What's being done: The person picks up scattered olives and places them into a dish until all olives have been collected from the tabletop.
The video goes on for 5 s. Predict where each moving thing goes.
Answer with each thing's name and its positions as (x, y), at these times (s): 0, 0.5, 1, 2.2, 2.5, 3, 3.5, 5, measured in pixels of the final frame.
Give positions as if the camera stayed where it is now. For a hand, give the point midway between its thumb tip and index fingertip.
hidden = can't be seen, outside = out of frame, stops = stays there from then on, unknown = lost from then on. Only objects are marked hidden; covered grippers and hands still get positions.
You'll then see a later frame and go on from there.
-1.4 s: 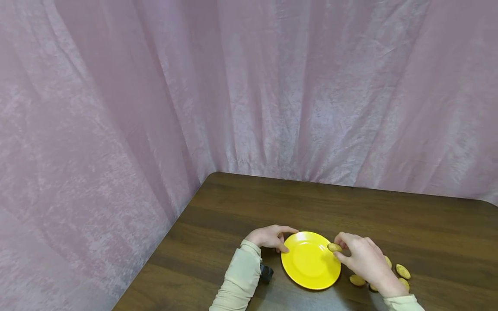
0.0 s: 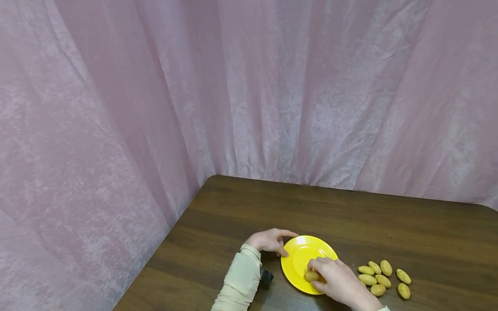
yellow-green olive: (357, 284) (357, 284) (357, 284) (357, 284) (355, 285) (352, 274) (343, 258) (324, 269)
right hand: (307, 279) (315, 277) (330, 275) (350, 278) (354, 285) (347, 276) (339, 260) (320, 268)

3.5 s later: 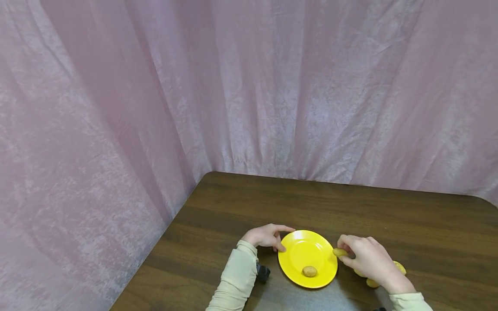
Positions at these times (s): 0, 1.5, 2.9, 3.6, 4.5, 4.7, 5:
yellow-green olive: (340, 252) (321, 263) stops
yellow-green olive: hidden hidden (361, 271) (352, 266) (320, 247) (318, 250) (317, 253)
right hand: (336, 255) (318, 262) (354, 272) (343, 265) (314, 249) stops

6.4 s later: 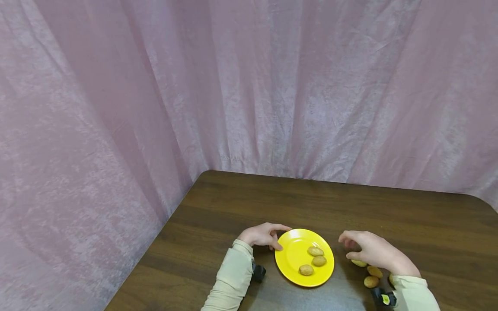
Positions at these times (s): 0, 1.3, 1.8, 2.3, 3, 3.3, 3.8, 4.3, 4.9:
yellow-green olive: (359, 262) (351, 251) (339, 241) (331, 239) (318, 242) (315, 243) stops
right hand: (339, 252) (345, 253) (334, 243) (325, 241) (315, 243) (312, 244) (312, 245) (321, 243) (337, 248)

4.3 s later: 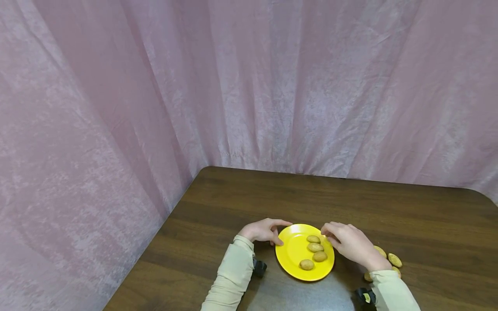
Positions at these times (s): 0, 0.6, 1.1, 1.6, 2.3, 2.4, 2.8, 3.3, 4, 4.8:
yellow-green olive: (369, 276) (369, 276) (369, 276) (369, 276) (374, 277) (374, 277) (369, 272) (365, 263) (357, 253) (312, 246)
right hand: (322, 238) (337, 243) (356, 267) (362, 278) (368, 278) (366, 277) (361, 273) (358, 263) (350, 255) (307, 249)

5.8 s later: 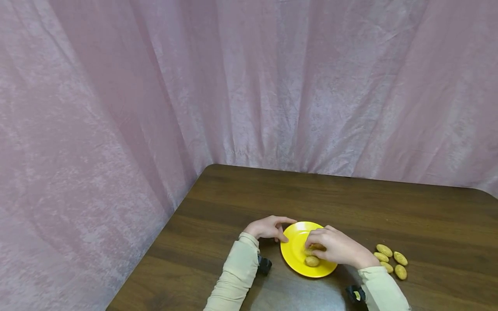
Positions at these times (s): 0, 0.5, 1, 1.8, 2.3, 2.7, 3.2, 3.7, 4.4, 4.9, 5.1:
yellow-green olive: (384, 251) (384, 251) (384, 251) (384, 251) (384, 251) (384, 251) (384, 251) (384, 249) (377, 246) (362, 243) (357, 243)
right hand: (306, 251) (312, 246) (317, 245) (346, 247) (356, 249) (364, 247) (376, 250) (375, 251) (369, 246) (355, 243) (350, 243)

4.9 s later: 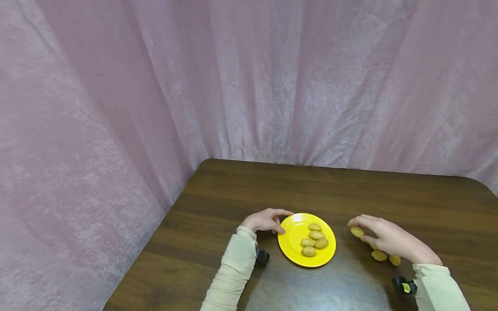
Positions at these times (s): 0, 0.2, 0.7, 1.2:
yellow-green olive: (357, 232) (353, 232) (332, 230) (313, 230)
right hand: (350, 232) (346, 232) (327, 230) (309, 231)

